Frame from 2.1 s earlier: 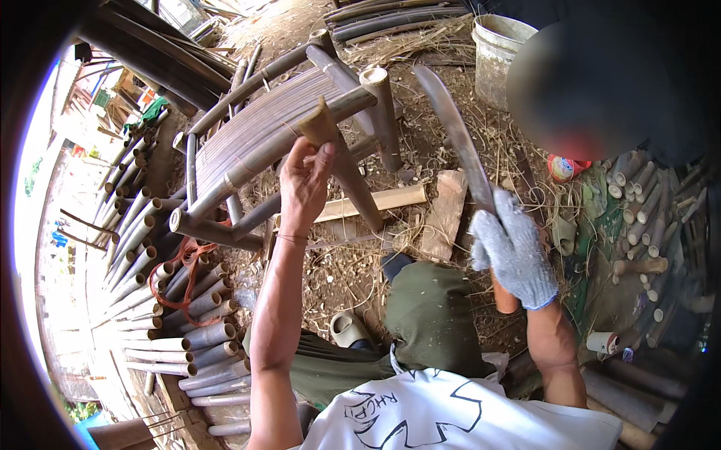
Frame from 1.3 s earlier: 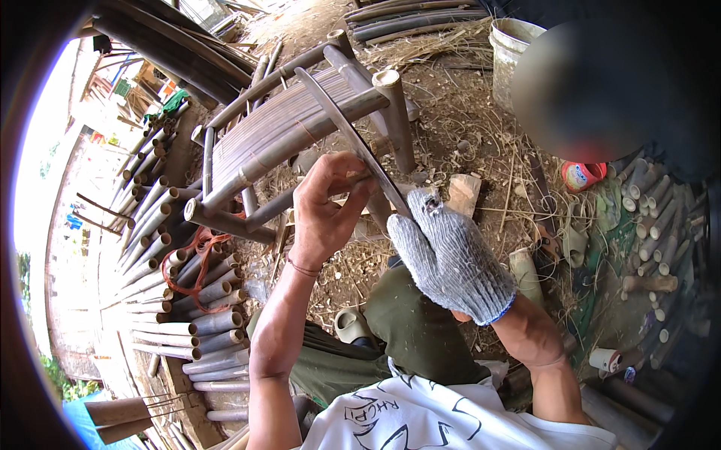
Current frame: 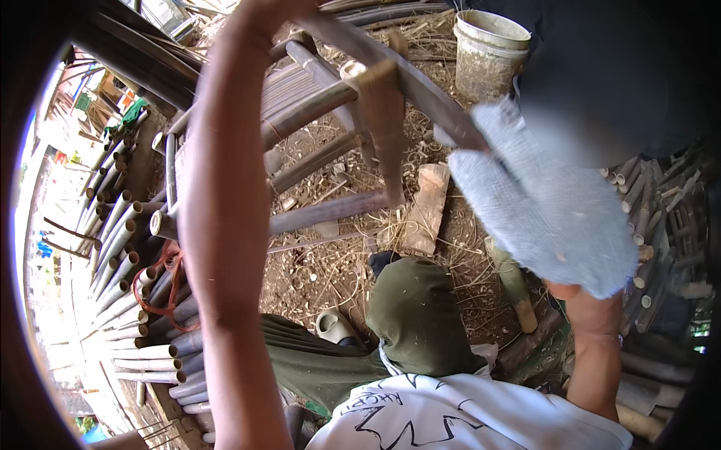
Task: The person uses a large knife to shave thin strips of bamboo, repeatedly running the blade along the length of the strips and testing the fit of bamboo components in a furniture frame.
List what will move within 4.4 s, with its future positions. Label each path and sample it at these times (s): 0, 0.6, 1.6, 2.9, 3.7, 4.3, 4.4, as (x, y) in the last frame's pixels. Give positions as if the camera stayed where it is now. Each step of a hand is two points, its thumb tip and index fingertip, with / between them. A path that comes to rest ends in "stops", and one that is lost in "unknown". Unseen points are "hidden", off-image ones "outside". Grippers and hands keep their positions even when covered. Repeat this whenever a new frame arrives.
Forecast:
large knife with wooden handle: (422, 90) (458, 157) (460, 214) (514, 116) (532, 148) (530, 138) (542, 137)
long bamboo slat: (385, 129) (440, 138) (471, 133) (511, 163) (529, 149) (506, 142) (507, 146)
wide split bamboo piece: hidden hidden (477, 131) (509, 155) stops
left hand: outside (447, 67)/(430, 64) (503, 36)/(491, 38) (508, 133)/(506, 111) (610, 89)/(592, 66) (548, 79)/(533, 79) (544, 92)/(528, 90)
right hand: (433, 168)/(447, 158) (469, 179)/(475, 178) (468, 243)/(471, 246) (518, 205)/(529, 172) (531, 200)/(528, 191) (529, 170)/(537, 188) (541, 164)/(551, 179)

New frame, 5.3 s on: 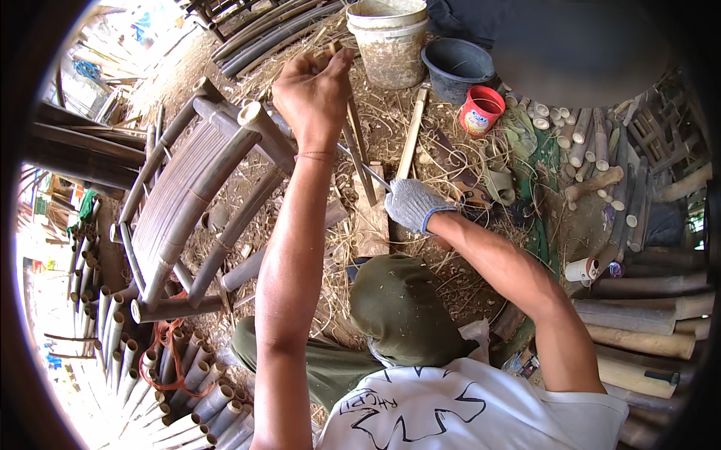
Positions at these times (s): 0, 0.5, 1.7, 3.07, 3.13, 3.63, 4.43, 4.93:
large knife with wooden handle: (366, 168) (389, 202) (419, 168) (340, 136) (340, 136) (355, 172) (364, 227) (343, 165)
long bamboo slat: (355, 124) (366, 115) (320, 112) (326, 168) (326, 167) (273, 176) (290, 191) (325, 216)
narrow pale bamboo strip: hidden (359, 160) (362, 138) stops
left hand: (347, 53)/(335, 58) (363, 48)/(353, 51) (352, 177)/(349, 171) (333, 224)/(338, 221) (332, 224)/(338, 221) (280, 235)/(292, 227) (285, 247)/(293, 217) (318, 300)/(326, 269)
right hand: (392, 205)/(399, 203) (401, 223)/(406, 226) (414, 209)/(414, 205) (330, 190)/(335, 192) (332, 188)/(336, 191) (385, 199)/(385, 170) (406, 233)/(406, 199) (380, 177)/(381, 146)

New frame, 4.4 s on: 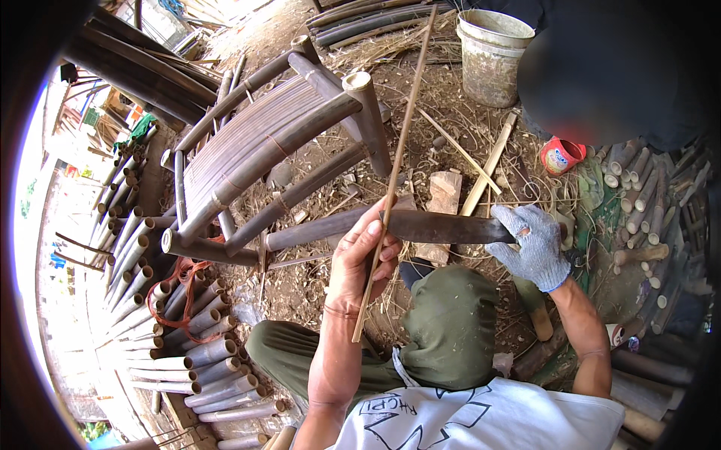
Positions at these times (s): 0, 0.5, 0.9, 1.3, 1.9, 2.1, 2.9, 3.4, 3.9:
large knife with wooden handle: (451, 228) (446, 162) (538, 72) (475, 117) (604, 115) (606, 64) (414, 231) (413, 208) (439, 149)
long bamboo slat: (395, 169) (419, 205) (388, 255) (440, 169) (386, 200) (385, 179) (423, 202) (419, 189) (425, 212)
thin bamboo sliver: hidden hidden hidden hidden (567, 163) (608, 93) (521, 103) hidden hidden
left hand: (375, 222)/(386, 196) (390, 287)/(400, 259) (367, 337)/(380, 321) (424, 245)/(427, 232) (375, 240)/(385, 235) (376, 239)/(388, 229) (393, 313)/(399, 332) (398, 268)/(402, 270) (394, 304)/(396, 301)
right hand: (488, 246)/(499, 213) (479, 185)/(486, 155) (548, 109)/(546, 119) (452, 163)/(448, 164) (583, 110)/(571, 118) (585, 95)/(582, 104) (452, 211)/(466, 201) (443, 234)/(460, 212) (466, 178)/(485, 181)

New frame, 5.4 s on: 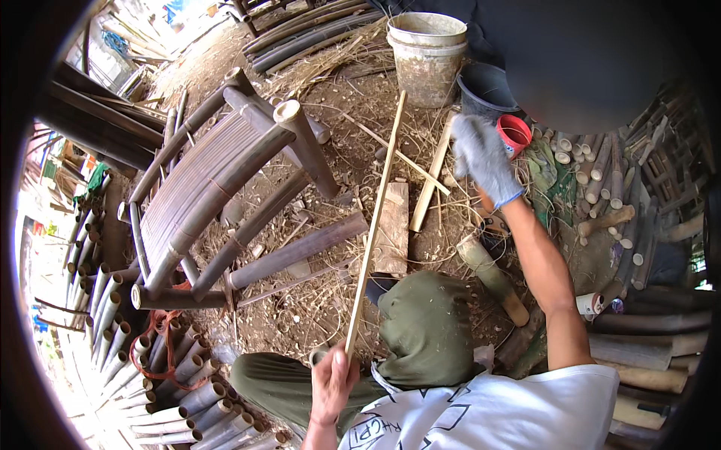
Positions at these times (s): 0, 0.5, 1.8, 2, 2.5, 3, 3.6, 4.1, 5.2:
large knife with wooden handle: hidden (356, 117) (377, 142) (385, 129) (376, 114) (343, 242) (378, 153) (437, 66) (332, 233)
long bamboo slat: (373, 231) (349, 216) (368, 223) (375, 225) (335, 227) (358, 193) (381, 217) (272, 284) (324, 196)
left hand: (348, 352)/(354, 336) (359, 289)/(365, 277) (355, 339)/(350, 322) (357, 346)/(353, 328) (340, 320)/(338, 295) (358, 269)/(359, 242) (364, 337)/(363, 310) (305, 327)/(309, 314) (337, 258)/(335, 240)
right hand: (456, 118)/(453, 139) (384, 156)/(394, 146) (407, 177)/(423, 175) (411, 168)/(429, 164) (411, 153)/(429, 156) (382, 245)/(402, 220) (416, 161)/(431, 160) (443, 110)/(443, 136) (365, 243)/(389, 215)

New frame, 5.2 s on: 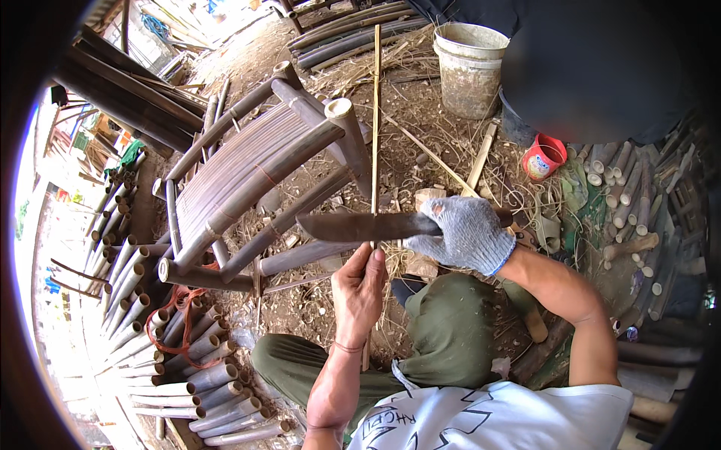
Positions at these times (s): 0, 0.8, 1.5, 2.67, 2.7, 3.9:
large knife with wooden handle: (377, 227) (400, 208) (442, 114) (458, 112) (431, 136) (391, 219)
long bamboo slat: (374, 191) (392, 207) (382, 239) (378, 234) (376, 229) (388, 216)
left hand: (381, 251)/(379, 234) (381, 310)/(381, 294) (378, 313)/(381, 297) (366, 321)/(382, 299) (366, 305)/(381, 280) (377, 266)/(392, 249)
right hand: (408, 240)/(433, 216) (430, 220)/(456, 210) (480, 151)/(492, 157) (483, 143)/(493, 157) (464, 169)/(480, 172) (427, 235)/(454, 214)

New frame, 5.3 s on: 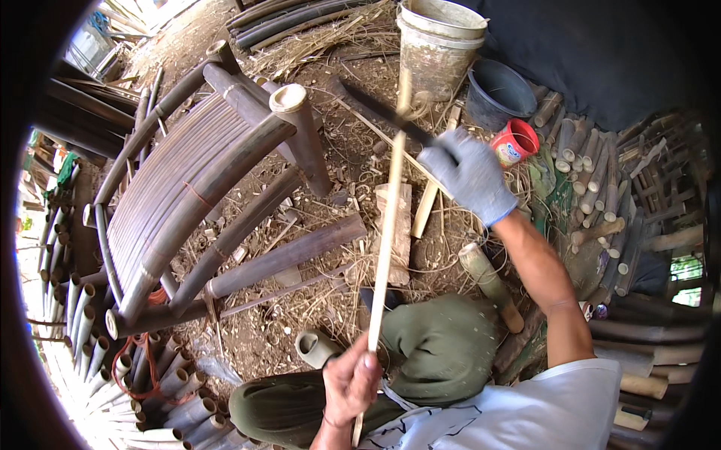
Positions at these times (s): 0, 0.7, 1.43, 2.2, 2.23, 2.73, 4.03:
large knife with wooden handle: (397, 119) (405, 146) hidden hidden hidden hidden hidden
long bamboo slat: (385, 242) (243, 106) (252, 140) (142, 153) (143, 154) (149, 161) (172, 148)
left hand: (371, 353)/(373, 325) (208, 233)/(217, 227) (207, 268)/(216, 264) (146, 164)/(140, 178) (145, 164)/(140, 178) (148, 174)/(141, 179) (136, 189)/(135, 189)
right hand: (414, 167)/(439, 163) (414, 170)/(420, 172) (287, 69)/(291, 86) (194, 95)/(192, 84) (190, 96)/(189, 87) (163, 125)/(190, 116) (302, 134)/(305, 117)

